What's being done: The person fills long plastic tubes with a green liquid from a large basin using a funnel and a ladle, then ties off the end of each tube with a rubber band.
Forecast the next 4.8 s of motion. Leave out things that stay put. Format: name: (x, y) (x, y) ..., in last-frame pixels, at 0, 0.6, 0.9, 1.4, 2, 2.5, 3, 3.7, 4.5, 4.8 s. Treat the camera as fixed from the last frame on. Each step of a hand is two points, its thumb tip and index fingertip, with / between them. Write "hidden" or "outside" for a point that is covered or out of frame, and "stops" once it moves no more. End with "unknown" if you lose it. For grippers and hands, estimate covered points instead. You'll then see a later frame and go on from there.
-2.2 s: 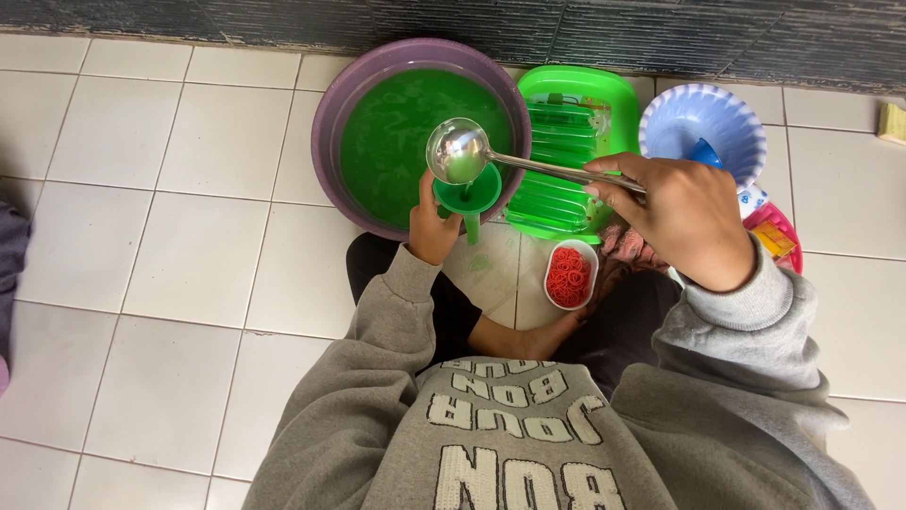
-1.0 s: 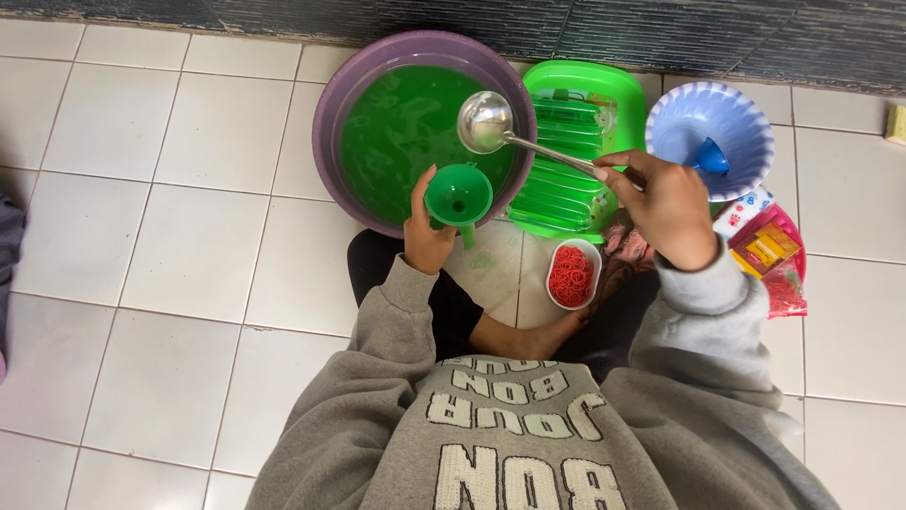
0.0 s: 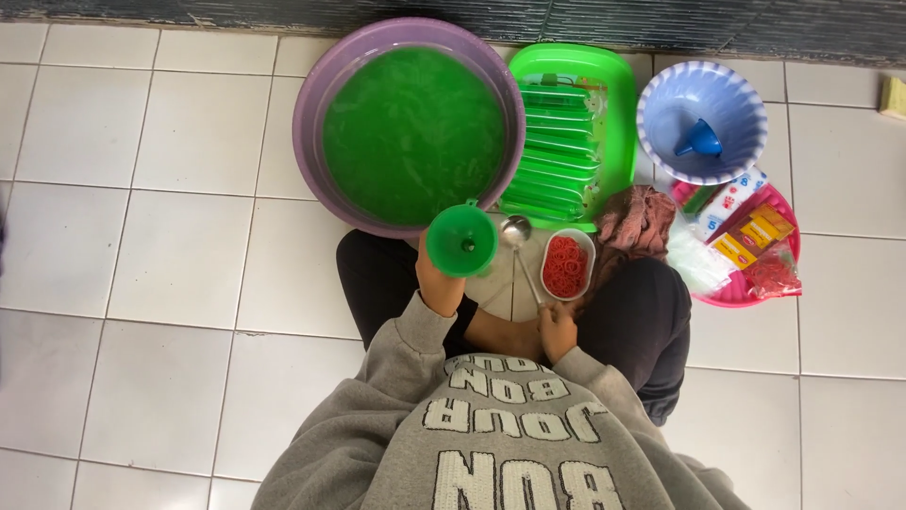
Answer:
metal ladle: (524, 265) (509, 299) stops
green funnel: (462, 241) (478, 250) (494, 226) (504, 257) (488, 242) stops
long plastic tube: hidden hidden (467, 269) (493, 265) (512, 267) (517, 266) (518, 267) (534, 273) (539, 295) (530, 289)
left hand: (460, 245)/(444, 220) (467, 248)/(456, 228) (472, 248)/(459, 228) (485, 244)/(468, 226) (518, 238)/(507, 216) (535, 227)/(528, 221) (528, 232)/(517, 229) (537, 247)/(525, 261) (543, 253)/(514, 271) (536, 247)/(530, 265)
right hand: (542, 306)/(541, 307) (515, 258)/(510, 254) (516, 246)/(514, 246) (506, 265)/(509, 261) (507, 236)/(500, 232) (524, 227)/(507, 209) (517, 246)/(510, 242) (517, 304)/(528, 257) (553, 260)/(518, 256) (538, 270)/(511, 265)

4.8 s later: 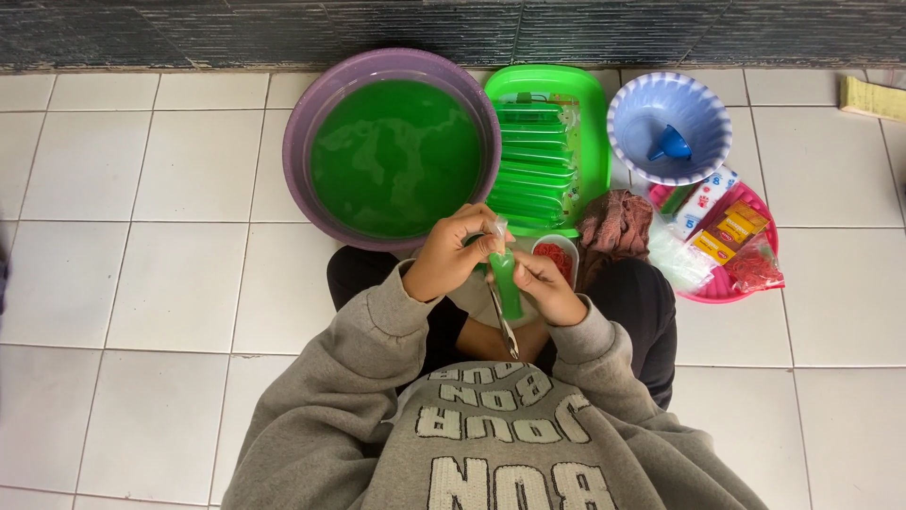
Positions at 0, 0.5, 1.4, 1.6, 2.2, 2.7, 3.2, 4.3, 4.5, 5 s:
long plastic tube: (505, 279) (512, 284) (523, 266) (526, 271) (524, 295) (517, 270) (558, 280) (551, 350) (516, 325) (508, 329)
red rubber band: hidden hidden hidden (564, 261) (549, 251) hidden hidden hidden (548, 247) (545, 252)
left hand: (503, 234)/(501, 254) (518, 232)/(524, 240) (531, 225)/(526, 238) (535, 229)/(531, 243) (517, 249)/(521, 258) (526, 229)/(525, 238) (545, 254)/(544, 271) (558, 261)/(553, 270) (528, 228)/(530, 244) (533, 256)/(529, 265)
right hand: (515, 263)/(490, 262) (499, 290)/(496, 310) (565, 275)/(570, 273) (563, 258)/(567, 262) (557, 250)/(552, 253) (575, 253)/(565, 270) (542, 273)/(542, 287) (524, 328)/(514, 342) (611, 262)/(597, 277) (584, 262)/(572, 273)

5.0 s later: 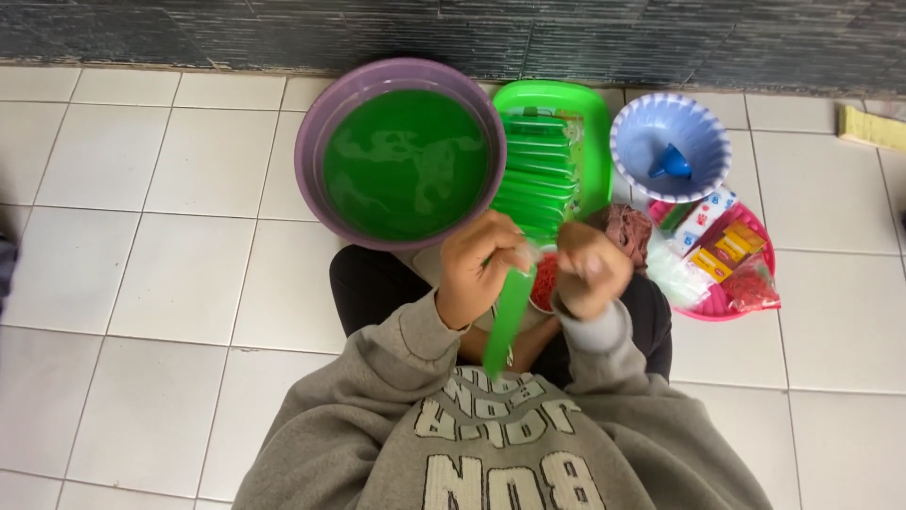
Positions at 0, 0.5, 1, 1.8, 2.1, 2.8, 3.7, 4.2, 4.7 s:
long plastic tube: (507, 317) (531, 237) (491, 259) (497, 275) (502, 280) (495, 273) (490, 214) (502, 229) (505, 247)
red rubber band: (546, 251) (521, 246) (497, 243) (506, 249) hidden hidden hidden (517, 237) (522, 235)
left hand: (534, 247)/(530, 257) (533, 228)/(528, 232) (484, 207)/(493, 219) (517, 236)/(512, 246) (523, 254)/(516, 246) (518, 258)/(521, 250) (506, 246)/(540, 254) (506, 239)/(494, 231) (513, 243)/(503, 237)
right hand: (583, 261)/(571, 273) (496, 283)/(507, 250) (505, 273)/(500, 276) (506, 256)/(497, 246) (512, 261)/(516, 261) (520, 256)/(513, 246) (534, 220)/(558, 185) (512, 240)/(552, 206) (519, 238)/(550, 217)

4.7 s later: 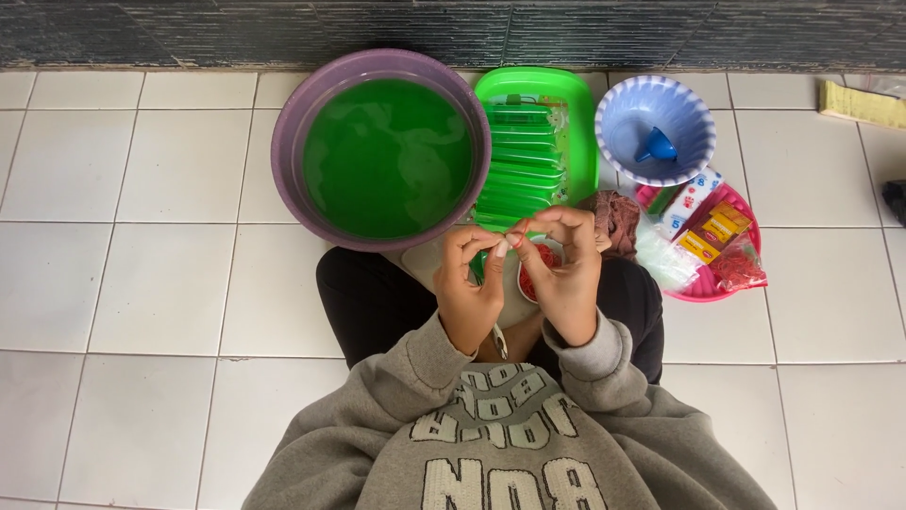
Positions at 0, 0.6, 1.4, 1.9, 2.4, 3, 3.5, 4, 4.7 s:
long plastic tube: (494, 248) (496, 254) (491, 288) (490, 286) (479, 285) (488, 293) (481, 269) (480, 300) (497, 269)
red rubber band: (511, 234) (500, 232) (501, 262) (490, 248) (487, 243) (496, 267) (490, 248) hidden hidden
left hand: (502, 242)/(491, 237) (487, 238)/(487, 227) (494, 250)/(503, 253) (479, 242)/(482, 248) (477, 237)/(481, 241) (486, 255)/(493, 255) (466, 248)/(485, 255) (488, 243)/(495, 246) (514, 279)/(507, 237)
right hand: (508, 237)/(539, 215) (507, 237)/(498, 227) (502, 262)/(506, 250) (497, 247)/(489, 252) (498, 245)/(490, 245) (515, 286)/(513, 291) (528, 239)/(492, 230) (505, 272)/(491, 257) (512, 252)/(516, 248)

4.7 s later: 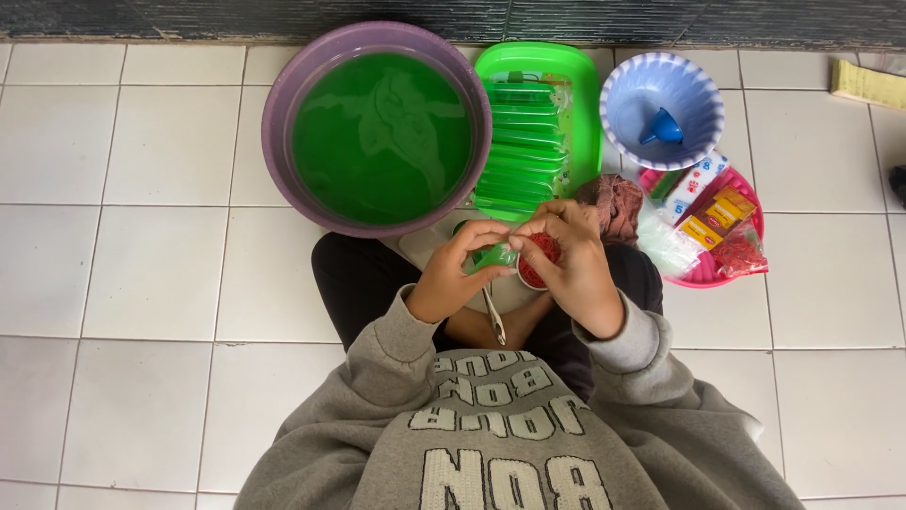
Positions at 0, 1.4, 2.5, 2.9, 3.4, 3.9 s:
long plastic tube: (497, 256) (533, 131) (525, 148) stops
long plastic tube: hidden hidden hidden (657, 258) (646, 227) (476, 214)
left hand: (514, 267)/(508, 223) (538, 166)/(532, 134) (559, 251)/(551, 220) (608, 260)/(608, 233) (624, 231)/(618, 235) (473, 181)/(491, 182)
right hand: (514, 240)/(518, 235) (567, 130)/(583, 127) (592, 236)/(594, 228) (653, 259)/(671, 255) (654, 221)/(653, 219) (478, 248)/(473, 245)

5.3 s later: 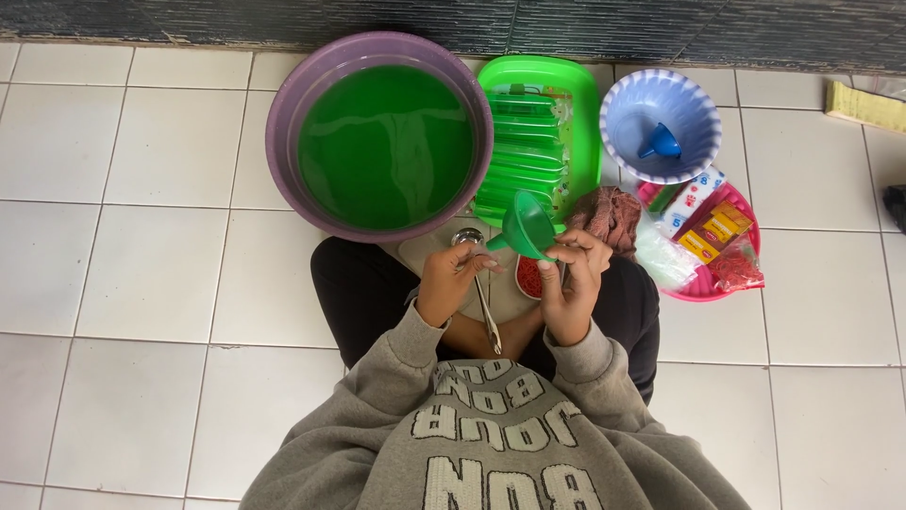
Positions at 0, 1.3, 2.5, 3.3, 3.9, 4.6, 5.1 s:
metal ladle: (481, 293) (481, 293) (409, 170) (424, 184) (435, 193) hidden hidden
green funnel: (525, 227) (460, 246) (423, 245) stops
left hand: (495, 256)/(497, 259) (459, 245)/(439, 223) (421, 249)/(410, 228) (421, 246)/(410, 230) (420, 246)/(410, 228) (423, 244)/(411, 226) (410, 249)/(407, 224)
right hand: (543, 257)/(546, 255) (494, 269)/(511, 251) (444, 190)/(450, 185) (459, 139)/(449, 126) (445, 187)/(446, 186) (448, 120)/(442, 107) (449, 170)/(437, 161)

